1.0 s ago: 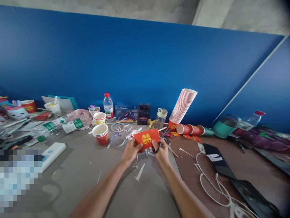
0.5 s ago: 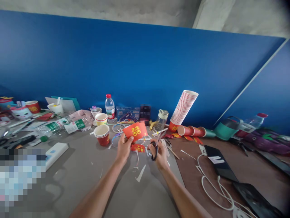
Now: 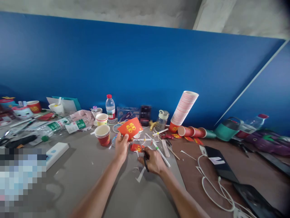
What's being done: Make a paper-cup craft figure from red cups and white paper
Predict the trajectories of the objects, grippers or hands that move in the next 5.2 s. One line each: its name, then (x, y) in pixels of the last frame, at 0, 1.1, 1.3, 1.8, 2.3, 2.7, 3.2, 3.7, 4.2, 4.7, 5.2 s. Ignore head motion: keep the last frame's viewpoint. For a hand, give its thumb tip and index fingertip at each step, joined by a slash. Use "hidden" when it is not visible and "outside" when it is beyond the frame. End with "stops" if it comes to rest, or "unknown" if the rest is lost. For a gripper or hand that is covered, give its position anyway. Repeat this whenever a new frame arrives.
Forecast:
black-handled scissors: (145, 159) (147, 158) (147, 158) (146, 157) (148, 158) (147, 155) (147, 154) (149, 154) (148, 154) (148, 153) (148, 152)
red paper-cup piece: (129, 129) (139, 135) (140, 136) (140, 137) (140, 137) (139, 136) (138, 136) (141, 139) (141, 140) stops
left hand: (129, 134)/(126, 132) (139, 138)/(137, 137) (140, 139)/(139, 137) (141, 140)/(139, 138) (140, 140)/(139, 140) (140, 139)/(138, 139) (139, 140)/(138, 139) (144, 143)/(142, 142) stops
right hand: (140, 159)/(142, 156) (141, 157)/(142, 155) (141, 156)/(143, 155) (140, 157)/(142, 155) (140, 156)/(143, 157) (140, 155)/(144, 157) (142, 155)/(148, 158) (141, 154)/(145, 155) (140, 152)/(144, 155) (139, 153)/(144, 155) (141, 153)/(146, 157)

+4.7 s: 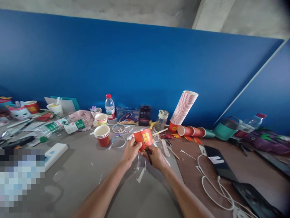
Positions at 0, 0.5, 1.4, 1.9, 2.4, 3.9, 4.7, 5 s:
black-handled scissors: (148, 153) (148, 152) (152, 149) (154, 148) (156, 147) (160, 145) (158, 145) (155, 148)
red paper-cup piece: (140, 140) (139, 141) (146, 147) (144, 144) (145, 142) (150, 139) (148, 140) (143, 142)
red paper scrap with gold character: hidden (146, 140) (146, 140) (146, 140) hidden (137, 138) (122, 129) (122, 129)
left hand: (143, 143)/(142, 141) (142, 144)/(142, 141) (147, 149)/(146, 143) (140, 140)/(137, 137) (131, 135)/(131, 140) (128, 137)/(133, 134) (142, 140)/(142, 145) (144, 143)/(143, 146)

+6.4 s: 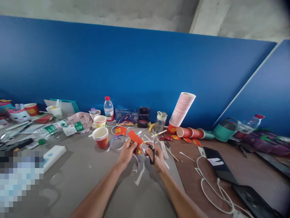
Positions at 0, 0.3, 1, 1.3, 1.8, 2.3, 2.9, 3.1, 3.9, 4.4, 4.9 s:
black-handled scissors: (153, 152) (146, 154) (146, 154) (146, 154) (146, 154) (146, 154) (146, 154) (146, 153) (144, 155) stops
left hand: (139, 142)/(137, 143) (135, 140)/(134, 141) (136, 140)/(134, 136) (136, 140)/(135, 136) (136, 140)/(134, 136) (136, 140)/(134, 136) (136, 140)/(134, 137) (136, 140)/(134, 136) (135, 140)/(133, 141) (137, 141)/(135, 141) (137, 142)/(138, 146)
right hand: (146, 148)/(145, 144) (138, 154)/(139, 150) (139, 153)/(139, 149) (138, 154)/(139, 150) (139, 153)/(139, 150) (138, 154)/(139, 150) (140, 153)/(140, 151) (140, 153)/(140, 151) (138, 156)/(138, 155) (138, 158)/(138, 156) (138, 158)/(140, 159)

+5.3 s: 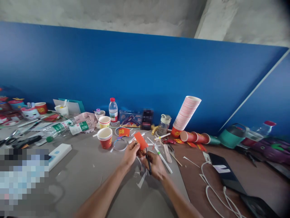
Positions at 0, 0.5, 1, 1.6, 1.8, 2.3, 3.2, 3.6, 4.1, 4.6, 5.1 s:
right hand: (141, 160)/(145, 162) (142, 156)/(143, 160) (141, 158)/(143, 160) (141, 156)/(142, 158) (142, 154)/(143, 159) stops

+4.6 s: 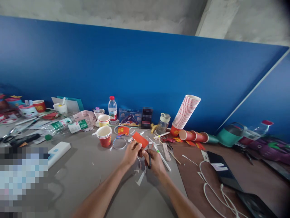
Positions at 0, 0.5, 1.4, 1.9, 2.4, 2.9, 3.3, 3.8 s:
black-handled scissors: (149, 156) (149, 156) (154, 152) (157, 150) (158, 149) (157, 149) (152, 153) (149, 155)
red paper-cup piece: (140, 140) (140, 140) (140, 139) (145, 144) (144, 147) (144, 153) (141, 144) (140, 143)
left hand: (143, 144)/(140, 148) (143, 143)/(140, 148) (142, 142)/(141, 147) (143, 143)/(143, 148) (145, 148)/(143, 149) (147, 154)/(144, 159) (143, 145)/(142, 146) (142, 144)/(141, 145)
right hand: (141, 151)/(144, 160) (141, 151)/(144, 159) (147, 150)/(148, 143) (150, 150)/(152, 144) (152, 148)/(155, 143) (151, 149)/(153, 143) (145, 150)/(145, 149) (141, 153)/(142, 153)

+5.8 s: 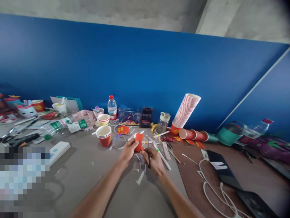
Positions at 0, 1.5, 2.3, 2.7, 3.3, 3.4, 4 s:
red paper-cup piece: (139, 142) (142, 143) stops
left hand: (140, 141)/(140, 143) (143, 144)/(143, 145) (145, 145)/(146, 146) (144, 146)/(145, 143) (144, 146)/(145, 143) unknown

